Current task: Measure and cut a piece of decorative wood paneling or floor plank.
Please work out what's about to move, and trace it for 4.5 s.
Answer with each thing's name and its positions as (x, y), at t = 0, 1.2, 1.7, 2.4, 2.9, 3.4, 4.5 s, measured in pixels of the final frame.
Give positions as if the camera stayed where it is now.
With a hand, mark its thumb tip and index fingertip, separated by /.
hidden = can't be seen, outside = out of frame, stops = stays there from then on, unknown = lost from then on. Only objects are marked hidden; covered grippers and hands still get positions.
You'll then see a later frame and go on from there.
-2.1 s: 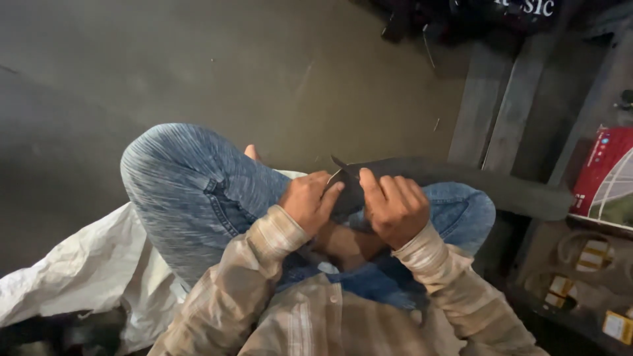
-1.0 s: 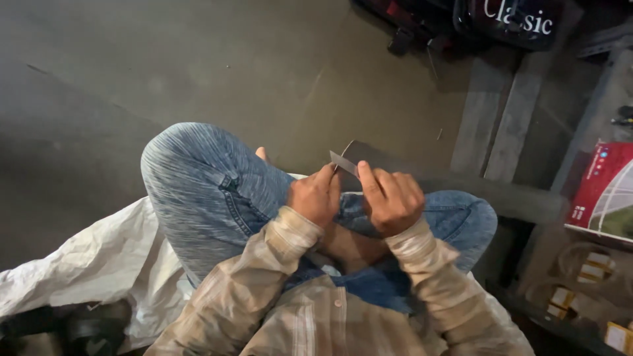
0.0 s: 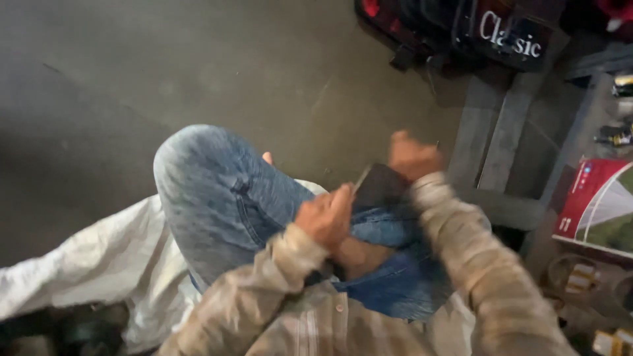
long gray vinyl plank: (460, 201) (429, 196) (368, 173) (249, 129) (154, 94) (246, 148) (242, 155)
utility knife blade with yellow grip: hidden hidden hidden (385, 115) (427, 173) (396, 149) hidden
left hand: (342, 195)/(341, 191) (368, 241)/(368, 153) (393, 116)/(317, 18) (307, 23)/outside (327, 109)/(346, 44) (361, 136)/(372, 116) (367, 135)/(372, 120)
right hand: (398, 156)/(398, 147) (381, 126)/(367, 129) (376, 140)/(363, 144) (385, 123)/(370, 127) (425, 179)/(412, 178) (396, 155)/(398, 145) (384, 145)/(391, 127)

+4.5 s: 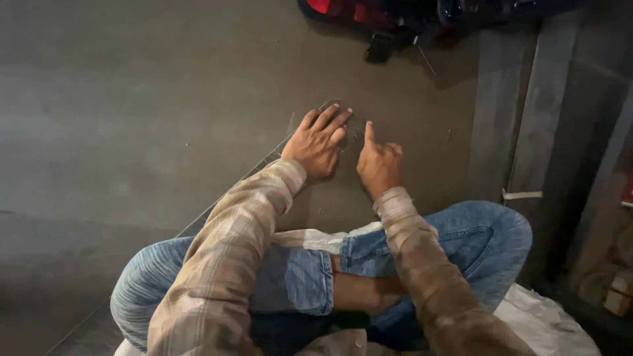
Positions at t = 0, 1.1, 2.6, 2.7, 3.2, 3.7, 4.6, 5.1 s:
long gray vinyl plank: (198, 229) (189, 231) (182, 228) (182, 230) (187, 228) (190, 228) (196, 220) (208, 217)
left hand: (337, 151)/(340, 128) (334, 152)/(338, 131) (338, 146)/(341, 127) (339, 144)/(341, 126) (341, 145)/(342, 127) (341, 144)/(344, 124) (347, 138)/(351, 115) (353, 134)/(356, 110)
right hand: (366, 147)/(370, 123) (367, 149)/(372, 123) (360, 154)/(375, 120) (360, 155)/(376, 120) (360, 154)/(379, 121) (359, 154)/(379, 122) (354, 159)/(377, 131) (353, 161)/(377, 136)

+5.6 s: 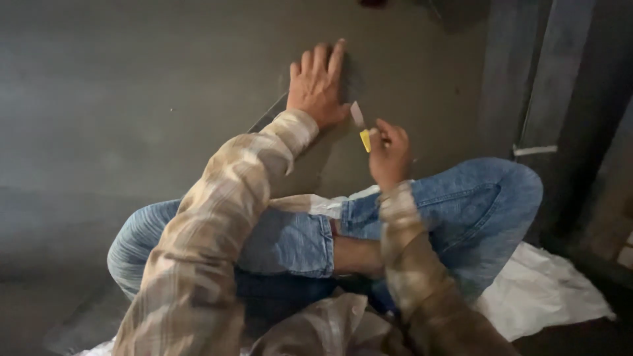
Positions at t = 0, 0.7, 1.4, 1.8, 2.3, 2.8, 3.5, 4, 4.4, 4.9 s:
long gray vinyl plank: (188, 203) (271, 173) (265, 178) (262, 175) (255, 194) (262, 189) (261, 197) (181, 194) (248, 196) (238, 201)
utility knife blade with yellow grip: (361, 127) (357, 113) (348, 103) hidden hidden hidden hidden hidden (350, 159) (350, 159)
small gray plank offcut: hidden hidden hidden hidden hidden hidden hidden (345, 164) (351, 169) (363, 163)
left hand: (348, 107)/(337, 43) (343, 127)/(327, 108) (347, 147)/(340, 115) (348, 142)/(340, 117) (346, 178)/(343, 142) (341, 159)/(330, 131) (347, 155)/(327, 128) (353, 132)/(323, 107) (338, 111)/(308, 87) (318, 123)/(309, 97)
right hand: (372, 132)/(379, 122) (376, 145)/(359, 135) (349, 138)/(335, 126) (383, 132)/(361, 135) (352, 134)/(324, 110) (392, 156)/(373, 156) (380, 155)/(367, 132) (355, 150)/(361, 159) (361, 161)/(361, 155) (364, 140)/(379, 127)

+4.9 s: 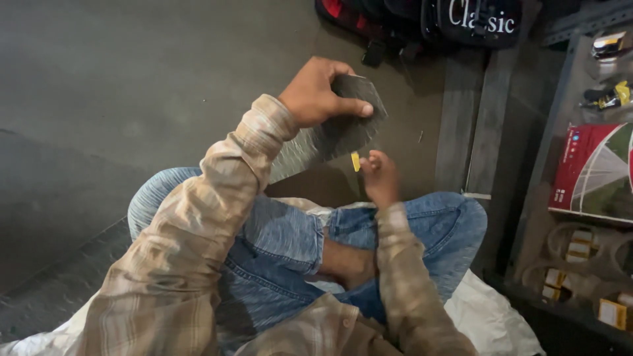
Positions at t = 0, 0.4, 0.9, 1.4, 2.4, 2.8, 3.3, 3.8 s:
long gray vinyl plank: (282, 166) (286, 164) (285, 168) (280, 170) (286, 176) stops
utility knife blade with yellow grip: (356, 166) (357, 164) (397, 143) (399, 141) (403, 137) (393, 151) (393, 154) hidden
left hand: (366, 109)/(356, 94) (369, 117)/(363, 105) (366, 125)/(363, 113) (364, 122)/(361, 113) (374, 142)/(368, 130) (374, 138)/(367, 129) (375, 137)/(368, 128) (374, 125)/(368, 116)
right hand: (360, 160)/(371, 152) (348, 160)/(356, 161) (391, 155)/(387, 147) (377, 140)/(384, 135) (375, 143)/(387, 135) (365, 154)/(380, 150) (369, 149)/(385, 141) (370, 130)/(390, 117)

